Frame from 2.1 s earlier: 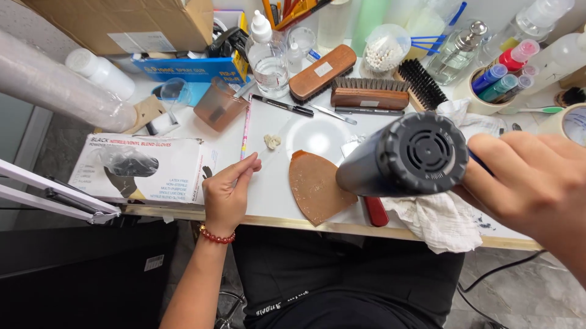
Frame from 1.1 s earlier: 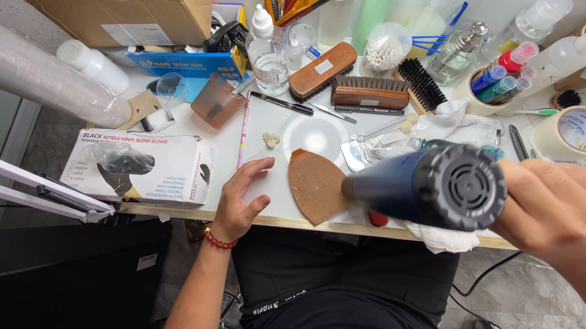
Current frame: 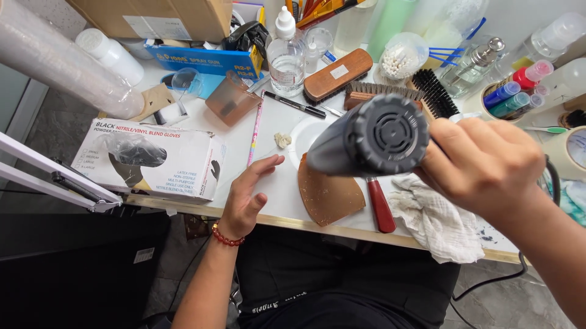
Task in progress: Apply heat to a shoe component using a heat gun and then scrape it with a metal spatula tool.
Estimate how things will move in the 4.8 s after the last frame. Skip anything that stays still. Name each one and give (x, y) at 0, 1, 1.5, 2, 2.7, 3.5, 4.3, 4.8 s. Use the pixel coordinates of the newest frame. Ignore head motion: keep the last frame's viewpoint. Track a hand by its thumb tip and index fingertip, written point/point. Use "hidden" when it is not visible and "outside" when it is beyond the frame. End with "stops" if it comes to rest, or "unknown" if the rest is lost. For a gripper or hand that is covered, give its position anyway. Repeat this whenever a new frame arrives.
dark blue and black heat gun: (375, 139) (337, 153) (339, 156) (336, 154) (358, 136) (371, 156) (399, 158) (397, 171)
left hand: (263, 196)/(278, 156) (254, 201)/(255, 179) (167, 246)/(176, 265) (203, 224)/(208, 221) (232, 214)/(234, 204) (255, 184)/(255, 154) (291, 195)/(294, 154) (280, 191)/(293, 153)
right hand: (407, 141)/(427, 132) (397, 119)/(376, 113) (392, 132)/(380, 126) (392, 129)/(373, 122) (415, 124)/(397, 114) (431, 155)/(415, 137) (451, 161)/(457, 149) (439, 167)/(461, 163)

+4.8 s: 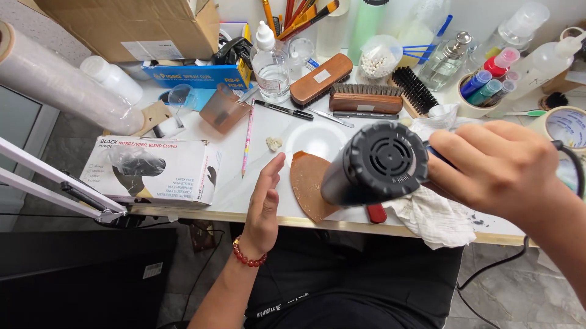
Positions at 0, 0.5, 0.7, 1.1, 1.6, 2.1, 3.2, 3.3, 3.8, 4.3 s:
dark blue and black heat gun: (380, 164) (410, 177) (412, 166) (378, 146) (346, 129) (318, 124) (306, 155) (309, 162) (314, 193) (340, 190)
left hand: (269, 191)/(282, 155) (258, 192)/(268, 155) (255, 192)/(267, 156) (247, 191)/(261, 155) (243, 191)/(258, 155) (239, 191)/(255, 155) (321, 203)/(296, 139) (321, 213)/(299, 145) (332, 237)/(321, 189) (346, 231)/(345, 203)
right hand: (420, 158)/(440, 152) (453, 178)/(454, 161) (452, 173)/(456, 155) (406, 151)/(427, 140) (372, 125)/(398, 121) (363, 114)/(358, 111) (360, 133)/(338, 129) (364, 138)/(340, 131) (381, 169)/(350, 155) (424, 183)/(400, 162)

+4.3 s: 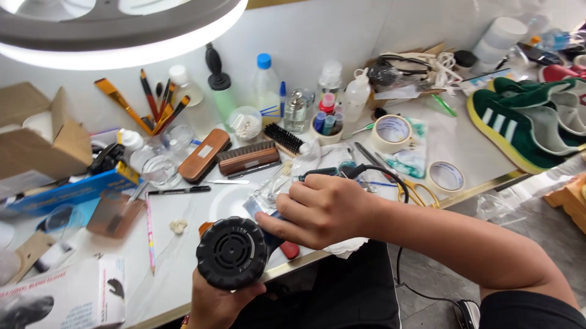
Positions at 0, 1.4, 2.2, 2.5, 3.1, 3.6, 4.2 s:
dark blue and black heat gun: (234, 253) (267, 228) (270, 196) (221, 182) (187, 201) (179, 211) (177, 232)
left hand: (265, 287)/(254, 260) (173, 238)/(183, 226) (166, 274)/(160, 263) (163, 276)/(158, 265) (156, 280)/(155, 272) (154, 282)/(148, 272) (152, 284)/(146, 272)
right hand: (288, 217)/(259, 211) (301, 210)/(293, 198) (289, 189)/(298, 179) (252, 180)/(261, 170) (226, 181)/(212, 180) (220, 186)/(200, 185) (217, 198)/(195, 199)

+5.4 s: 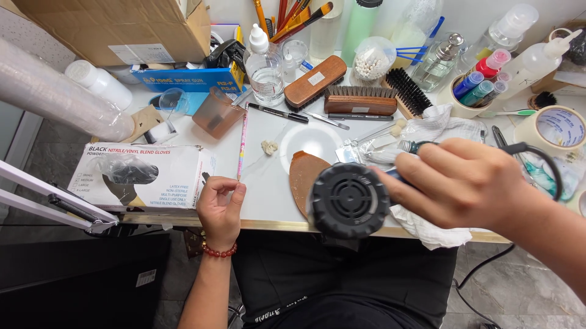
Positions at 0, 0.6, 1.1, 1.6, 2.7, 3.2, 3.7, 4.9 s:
dark blue and black heat gun: (348, 203) (360, 138) (328, 122) (383, 168) hidden hidden hidden hidden
brown shoe sole piece: (303, 178) (303, 178) (303, 178) (303, 178) (303, 178) (327, 155) (297, 150) (297, 150)
metal spatula with red handle: (370, 208) (370, 208) (370, 208) (370, 208) (370, 208) (361, 176) (351, 191) (369, 118)
left hand: (243, 186)/(237, 185) (243, 188)/(236, 181) (241, 190)/(236, 183) (241, 189)/(235, 182) (291, 200)/(280, 178) (325, 227)/(309, 169) (313, 218)/(306, 168) (325, 220)/(306, 168)
right hand: (395, 174)/(372, 162) (400, 134)/(414, 130) (353, 131)/(378, 111) (414, 169)/(452, 166) unknown

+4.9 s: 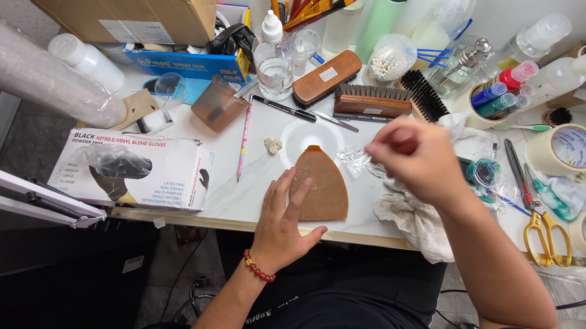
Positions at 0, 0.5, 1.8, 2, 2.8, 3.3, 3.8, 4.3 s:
brown shoe sole piece: (320, 186) (320, 185) (326, 188) (326, 188) (330, 190) (330, 185) (330, 189) (337, 188)
metal spatula with red handle: (396, 143) (391, 112) (375, 205) (372, 184) (397, 225) (389, 210) (395, 211) (404, 201)
right hand: (374, 147)/(378, 146) (363, 127)/(365, 122) (375, 211)/(376, 215) (371, 195)/(373, 199) (392, 230)/(394, 235) (388, 220)/(390, 223) (388, 218)/(388, 222) (430, 194)/(415, 207)

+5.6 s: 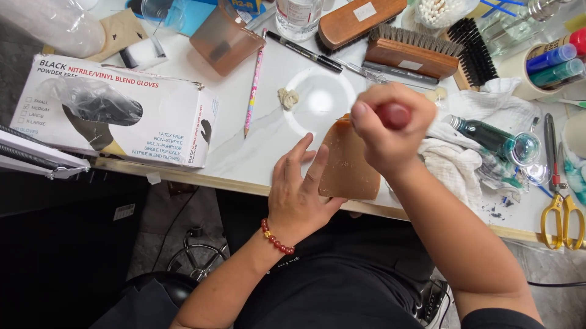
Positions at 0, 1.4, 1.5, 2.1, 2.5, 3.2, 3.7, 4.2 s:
brown shoe sole piece: (348, 163) (345, 147) (343, 162) (349, 151) (346, 147) (345, 152) (339, 157) (326, 166)
metal spatula with red handle: (386, 122) (364, 185) (389, 158) (368, 205) (363, 200) (365, 211) (390, 187) (358, 160)
left hand: (346, 198)/(325, 146) (344, 176)/(312, 156) (357, 195)/(314, 156) (361, 191)/(311, 158) (352, 175)/(305, 156) (355, 187)/(309, 173) (330, 189)/(301, 186) (285, 183)/(271, 157)
right hand: (357, 113)/(361, 120) (336, 174)/(343, 181) (352, 145)/(357, 153) (341, 198)/(352, 209) (332, 195)/(344, 205) (340, 207)/(351, 216) (371, 189)/(380, 197) (335, 162)/(346, 169)

